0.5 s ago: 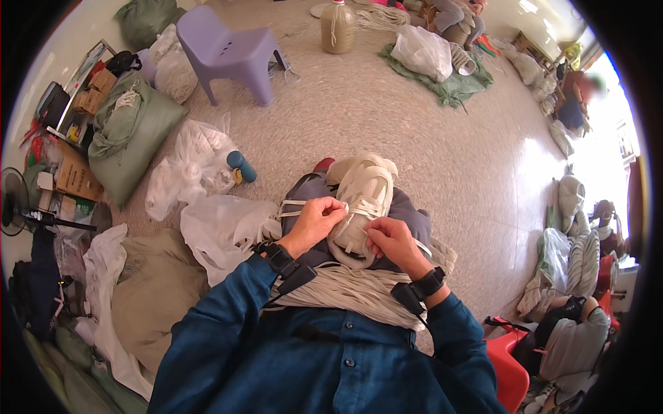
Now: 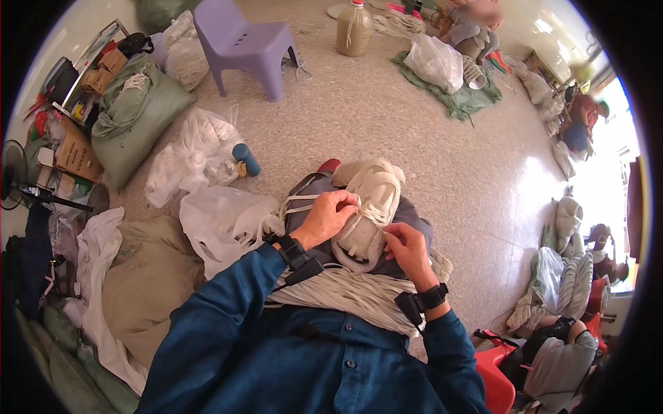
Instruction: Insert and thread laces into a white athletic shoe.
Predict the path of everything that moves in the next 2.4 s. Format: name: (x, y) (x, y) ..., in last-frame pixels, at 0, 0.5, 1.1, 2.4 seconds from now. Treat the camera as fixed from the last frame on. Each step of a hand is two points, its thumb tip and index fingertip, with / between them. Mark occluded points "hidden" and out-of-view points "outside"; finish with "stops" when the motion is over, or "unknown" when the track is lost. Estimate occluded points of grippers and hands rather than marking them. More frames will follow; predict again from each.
white shoelace: (370, 215) (374, 218) (369, 217) (323, 215)
left hand: (357, 206)/(357, 206) (358, 209)/(356, 207) (375, 242)/(375, 226) (258, 208)/(259, 206)
right hand: (387, 234)/(384, 234) (396, 234)/(395, 230) (388, 230)/(388, 228) (371, 243)/(382, 229)

